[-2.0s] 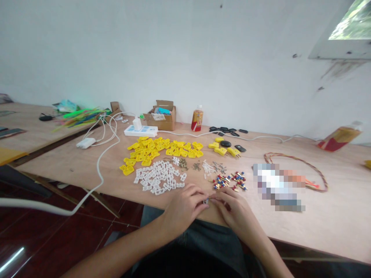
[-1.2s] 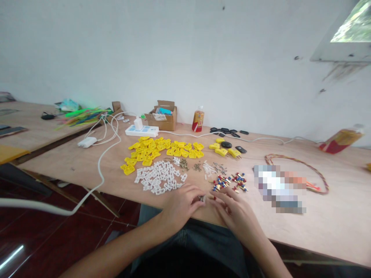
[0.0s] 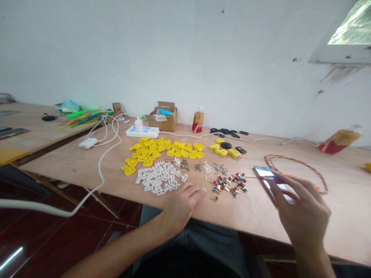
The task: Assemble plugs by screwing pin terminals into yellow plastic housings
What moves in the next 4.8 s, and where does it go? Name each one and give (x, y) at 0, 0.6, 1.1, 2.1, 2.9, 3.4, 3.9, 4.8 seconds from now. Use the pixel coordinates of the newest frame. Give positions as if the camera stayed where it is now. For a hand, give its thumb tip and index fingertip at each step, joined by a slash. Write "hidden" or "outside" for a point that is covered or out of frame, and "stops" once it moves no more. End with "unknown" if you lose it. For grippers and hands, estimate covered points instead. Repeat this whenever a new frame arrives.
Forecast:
red and purple handled screwdriver: (269, 178) (241, 200) (236, 202) (226, 204) (228, 204) (231, 206) (226, 202) (230, 203)
left hand: (195, 197)/(206, 195) (210, 205)/(216, 197) (213, 214)/(214, 205) (207, 213)/(212, 212) (209, 214)/(213, 213) (210, 214)/(213, 212) (209, 209)/(215, 210) (208, 211)/(211, 209)
right hand: (268, 182)/(270, 174) (254, 196)/(257, 191) (246, 201)/(248, 193) (236, 205)/(228, 197) (237, 207)/(233, 197) (238, 208)/(241, 200) (235, 203)/(230, 195) (238, 206)/(243, 199)

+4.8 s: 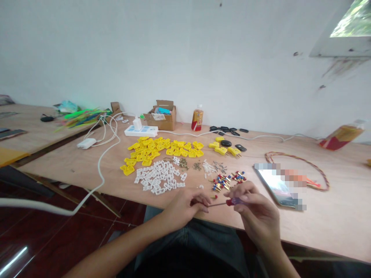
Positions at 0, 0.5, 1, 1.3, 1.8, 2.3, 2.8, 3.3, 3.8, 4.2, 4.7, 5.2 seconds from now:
red and purple handled screwdriver: (229, 202) (229, 199) (242, 191) (240, 190) (242, 191) (233, 196) (230, 197) (230, 196) (238, 199) (235, 203) (225, 205) (228, 201)
white plastic plug insert: (201, 187) (201, 187) (201, 187) (201, 187) (201, 187) (199, 194) (199, 189) stops
left hand: (207, 210)/(211, 208) (209, 207)/(211, 206) (194, 165)/(199, 164) (192, 162)/(196, 162) (198, 169)/(201, 168) (199, 199)/(201, 198) (202, 201)/(201, 196) (203, 197)/(202, 193) (202, 198)/(206, 200) (204, 210)/(207, 208) (208, 215)/(209, 207) (205, 210)/(205, 206)
right hand: (237, 206)/(242, 198) (237, 199)/(241, 194) (252, 190)/(258, 186) (248, 191)/(253, 186) (249, 191)/(257, 183) (238, 195)/(245, 190) (235, 197)/(238, 190) (236, 196)/(239, 191) (244, 198)/(254, 194) (240, 203)/(252, 199) (232, 206)/(236, 203) (241, 203)/(243, 194)

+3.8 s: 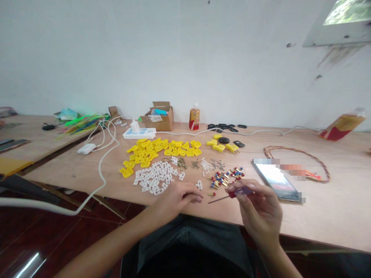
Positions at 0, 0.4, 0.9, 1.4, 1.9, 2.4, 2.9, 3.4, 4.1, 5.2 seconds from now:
red and purple handled screwdriver: (231, 195) (228, 199) (219, 202) (222, 198) (221, 203) (220, 196) (216, 200) (219, 200) (213, 204) hidden
left hand: (199, 196)/(203, 198) (201, 208)/(204, 206) (205, 213)/(206, 205) (202, 208)/(202, 204) (199, 210)/(201, 206) (197, 205)/(197, 200) (195, 205)/(197, 199) (195, 203)/(200, 199) (198, 204)/(201, 197) (196, 198)/(200, 198)
right hand: (238, 194)/(247, 189) (234, 199)/(244, 194) (227, 202)/(228, 199) (236, 199)/(236, 190) (234, 209)/(234, 203) (229, 198)/(228, 192) (227, 205)/(222, 197) (225, 204)/(217, 184) (221, 196)/(212, 191) (190, 217)/(182, 207)

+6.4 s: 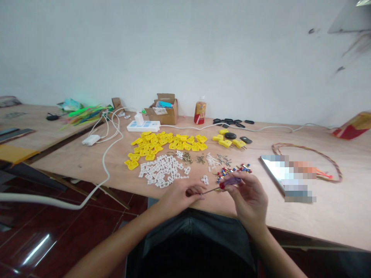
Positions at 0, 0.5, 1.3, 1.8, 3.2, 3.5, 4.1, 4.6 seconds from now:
red and purple handled screwdriver: (221, 186) (218, 190) (221, 189) (242, 175) (242, 186) (232, 176) (220, 184) (205, 172)
yellow plug housing cover: (225, 142) (225, 142) (225, 142) (225, 142) (225, 142) (226, 143) (200, 145) (189, 196)
yellow plug base with pins: (225, 144) (225, 144) (225, 144) (225, 144) (225, 144) (227, 145) (201, 150) (190, 201)
left hand: (205, 199)/(208, 191) (205, 200)/(207, 193) (203, 198)/(205, 197) (193, 160)/(197, 159) (221, 145)/(227, 138) (223, 145)/(228, 141) (198, 151)/(202, 142) (185, 201)/(190, 197)
right hand: (225, 185)/(233, 176) (225, 191)/(226, 184) (231, 189)/(230, 182) (254, 174)/(257, 169) (242, 181)/(250, 172) (236, 182)/(229, 175) (215, 182)/(212, 179) (199, 174)/(193, 167)

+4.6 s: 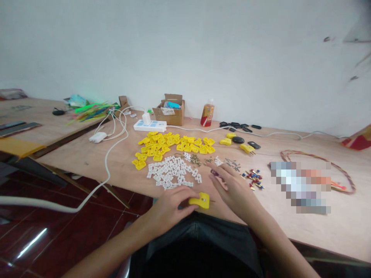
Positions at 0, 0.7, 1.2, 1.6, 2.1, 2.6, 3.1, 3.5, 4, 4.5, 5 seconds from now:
red and purple handled screwdriver: (217, 175) (239, 191) (229, 194) (230, 193) (233, 197) (237, 198) (235, 197) (234, 197) (236, 198) (235, 195) (264, 192)
yellow plug housing cover: (201, 200) (221, 201) (218, 201) (217, 200) (216, 202) (218, 203) (219, 203) (219, 203) (219, 207) (224, 207) (220, 203)
yellow plug base with pins: (202, 205) (221, 206) (219, 206) (219, 205) (218, 206) (219, 208) (220, 208) (220, 208) (221, 212) (224, 212) (221, 207)
left hand: (197, 205)/(201, 201) (223, 211)/(224, 195) (223, 213)/(223, 194) (219, 212)/(223, 195) (220, 213)/(222, 198) (219, 213)/(220, 201) (220, 214)/(220, 203) (220, 213)/(221, 202) (221, 214)/(219, 200) (220, 205)/(220, 204) (213, 190)/(217, 196)
right hand: (211, 177)/(204, 170) (240, 191)/(241, 183) (240, 191)/(234, 193) (231, 195)/(229, 190) (239, 199)/(238, 199) (243, 195)/(239, 194) (238, 199)/(235, 192) (235, 203)/(233, 196) (238, 198)/(236, 190) (236, 197)/(237, 190) (269, 193)/(289, 187)

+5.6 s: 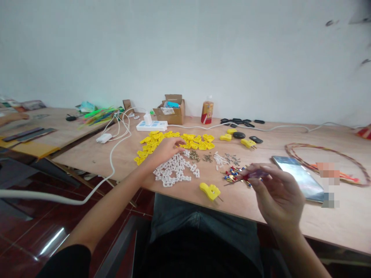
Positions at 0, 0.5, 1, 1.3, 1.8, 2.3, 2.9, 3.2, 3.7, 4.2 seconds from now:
red and purple handled screwdriver: (244, 178) (234, 187) (227, 194) (238, 191) (242, 180) (258, 173) (232, 183) (230, 184) (228, 185) (226, 182)
yellow plug housing cover: (210, 190) (212, 189) (213, 191) (217, 185) (221, 162) (220, 153) (219, 144) stops
left hand: (186, 153)/(188, 149) (214, 198)/(222, 179) (217, 199)/(219, 174) (221, 200)/(220, 174) (229, 173)/(224, 149) unknown
right hand: (250, 179)/(261, 168) (221, 194)/(214, 194) (218, 197)/(209, 183) (220, 190)/(215, 180) (232, 179)/(227, 170) (251, 174)/(244, 165) (234, 179)/(237, 178) (233, 182)/(236, 180) (231, 183)/(232, 182) (223, 182)/(221, 173)

